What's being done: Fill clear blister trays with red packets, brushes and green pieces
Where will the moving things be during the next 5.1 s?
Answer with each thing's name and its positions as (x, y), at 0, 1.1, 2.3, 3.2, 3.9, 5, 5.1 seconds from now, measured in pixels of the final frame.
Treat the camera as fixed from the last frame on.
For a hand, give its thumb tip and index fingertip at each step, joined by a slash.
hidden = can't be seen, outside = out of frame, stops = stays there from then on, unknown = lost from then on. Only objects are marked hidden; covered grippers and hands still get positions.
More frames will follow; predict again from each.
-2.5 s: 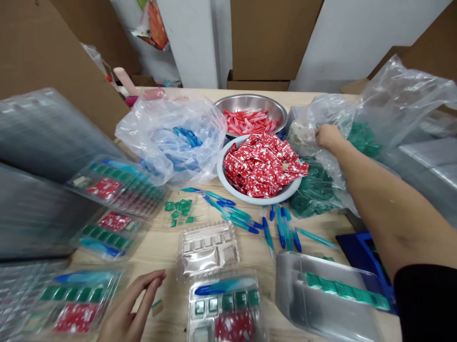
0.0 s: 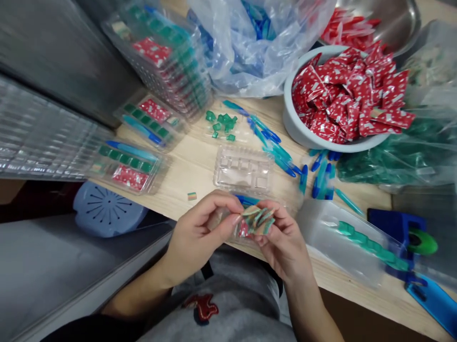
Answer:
bunch of small striped pads: (257, 219) (249, 223) (256, 214) (261, 218) (251, 214) (224, 204) (227, 206)
left hand: (238, 214)/(243, 214) (234, 217)/(234, 221) (231, 215)/(235, 213) (246, 227)/(246, 220) (240, 216)/(238, 211) (222, 205)/(232, 199) unknown
right hand: (263, 227)/(261, 205) (249, 224)/(251, 216) (256, 219)/(264, 214) (261, 222)/(263, 215) (257, 229)/(261, 225) unknown

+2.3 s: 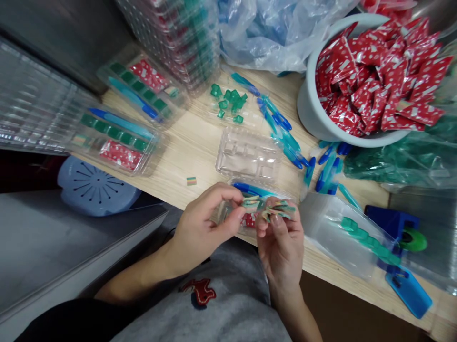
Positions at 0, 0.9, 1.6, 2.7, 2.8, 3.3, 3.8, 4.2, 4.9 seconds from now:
bunch of small striped pads: (266, 206) (271, 211) (261, 206) (230, 193) (233, 196) (257, 215) (250, 216) (250, 223) (230, 217)
left hand: (240, 206)/(245, 205) (257, 220)/(259, 214) (251, 208)/(250, 203) (228, 194)/(241, 189) unknown
right hand: (272, 214)/(279, 208) (275, 217)/(280, 210) (268, 223)/(278, 222) unknown

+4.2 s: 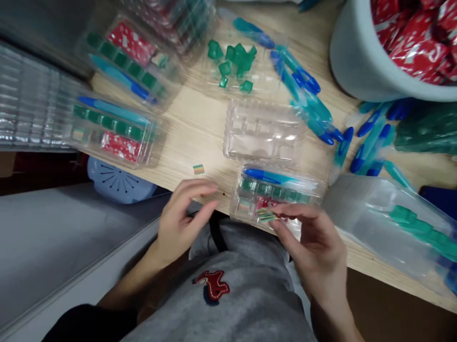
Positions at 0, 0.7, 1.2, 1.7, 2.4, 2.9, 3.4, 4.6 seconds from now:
clear blister lid with five green squares: (421, 233) (421, 233) (421, 233) (421, 233) outside hidden (283, 206) outside
bunch of small striped pads: (266, 216) (244, 208) stops
left hand: (218, 205)/(221, 192) (234, 220)/(239, 213) (278, 278)/(294, 274) outside outside outside (234, 221)/(232, 197) outside
right hand: (272, 221)/(278, 211) (250, 210)/(247, 205) unknown

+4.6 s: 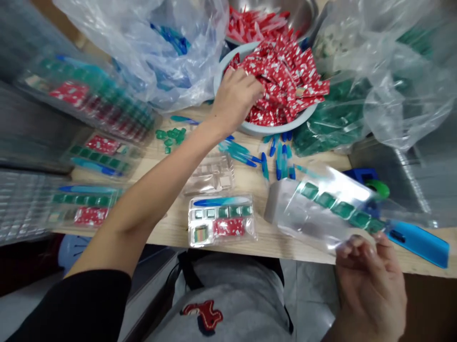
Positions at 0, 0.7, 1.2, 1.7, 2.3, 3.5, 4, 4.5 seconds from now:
clear blister lid with five green squares: (336, 209) (348, 196) (335, 197) (223, 219) (223, 216) (195, 237) (42, 213) (24, 235)
filled clear blister tray stack with blue brush: (222, 219) (222, 219) (222, 219) (222, 219) (222, 219) (197, 243) (44, 221) (26, 255)
bunch of small striped pads: (201, 233) (201, 233) (201, 233) (201, 233) (201, 233) (154, 259) outside hidden
red patterned packet: (258, 93) (227, 233) (230, 226) (227, 227) (225, 227) (193, 254) (21, 235) outside
left hand: (260, 90)/(264, 97) (213, 222)/(213, 222) (226, 238)/(231, 226) (186, 227)/(187, 206) (195, 221)/(194, 202) (143, 234)/(154, 211) unknown
right hand: (360, 241)/(373, 232) (356, 243)/(373, 233) (344, 243)/(359, 234) (249, 229)/(254, 211) (241, 215)/(251, 191) (211, 236)/(224, 201) (24, 229)/(114, 168) outside/(88, 205)

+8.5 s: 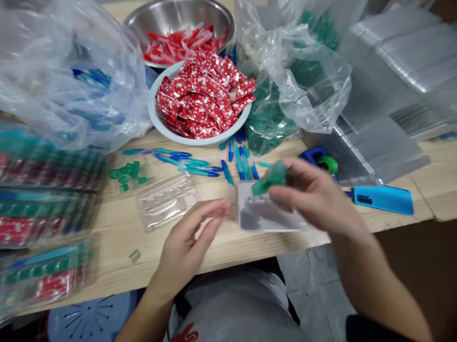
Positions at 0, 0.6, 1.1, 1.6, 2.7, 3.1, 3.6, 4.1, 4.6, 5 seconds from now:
handful of green square pieces: (271, 178) (279, 213) (282, 228) (290, 204) (312, 205) (301, 220) (313, 215) (309, 212) (311, 216) (304, 232)
green square piece: hidden hidden (264, 226) (249, 195) (256, 196) stops
green square piece: hidden hidden hidden hidden (282, 217) (280, 217) (262, 196) (263, 197) stops
green square piece: hidden hidden hidden hidden hidden hidden hidden (291, 208) (291, 214) (283, 241)
left hand: (216, 217)/(225, 202) (263, 215)/(266, 207) (258, 230)/(262, 219) (249, 198)/(250, 188) (283, 221)/(283, 213) (288, 223)/(278, 212) (270, 203)/(260, 195) (270, 202)/(264, 195) (282, 221)/(293, 217) (280, 245)/(279, 246)
right hand: (268, 181)/(274, 174) (269, 222)/(263, 201) (267, 232)/(266, 225) (275, 203)/(272, 195) (309, 201)/(303, 192) (281, 223)/(283, 218) (298, 212)/(298, 208) (298, 210)/(297, 202) (291, 213)/(293, 206) (285, 236)/(284, 235)

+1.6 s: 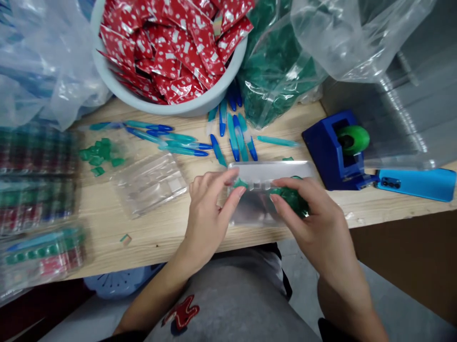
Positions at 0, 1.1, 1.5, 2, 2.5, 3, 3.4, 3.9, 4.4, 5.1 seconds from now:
handful of green square pieces: (293, 198) (325, 200) (306, 226) (324, 215) (319, 210) (321, 220) (308, 237) (314, 232) (312, 237) (299, 181)
green square piece: hidden (280, 213) (274, 222) (255, 185) (258, 185) (261, 187) stops
green square piece: hidden hidden hidden hidden (293, 203) (293, 215) (278, 248) (282, 236) (289, 249) (278, 185)
left hand: (239, 187)/(241, 174) (282, 218)/(282, 207) (285, 234)/(273, 216) (266, 195)/(254, 183) (266, 192)/(260, 182) (279, 222)/(295, 221) (274, 252)/(272, 254) (280, 240)/(275, 235) (285, 245)/(282, 246) (273, 187)/(277, 183)
right hand: (272, 195)/(269, 185) (321, 195)/(313, 181) (276, 227)/(280, 222) (303, 208)/(304, 205) (303, 205)/(303, 196) (292, 213)/(296, 204) (282, 241)/(279, 241) (289, 231)/(287, 237) (290, 239)/(287, 244) (285, 182)/(284, 189)

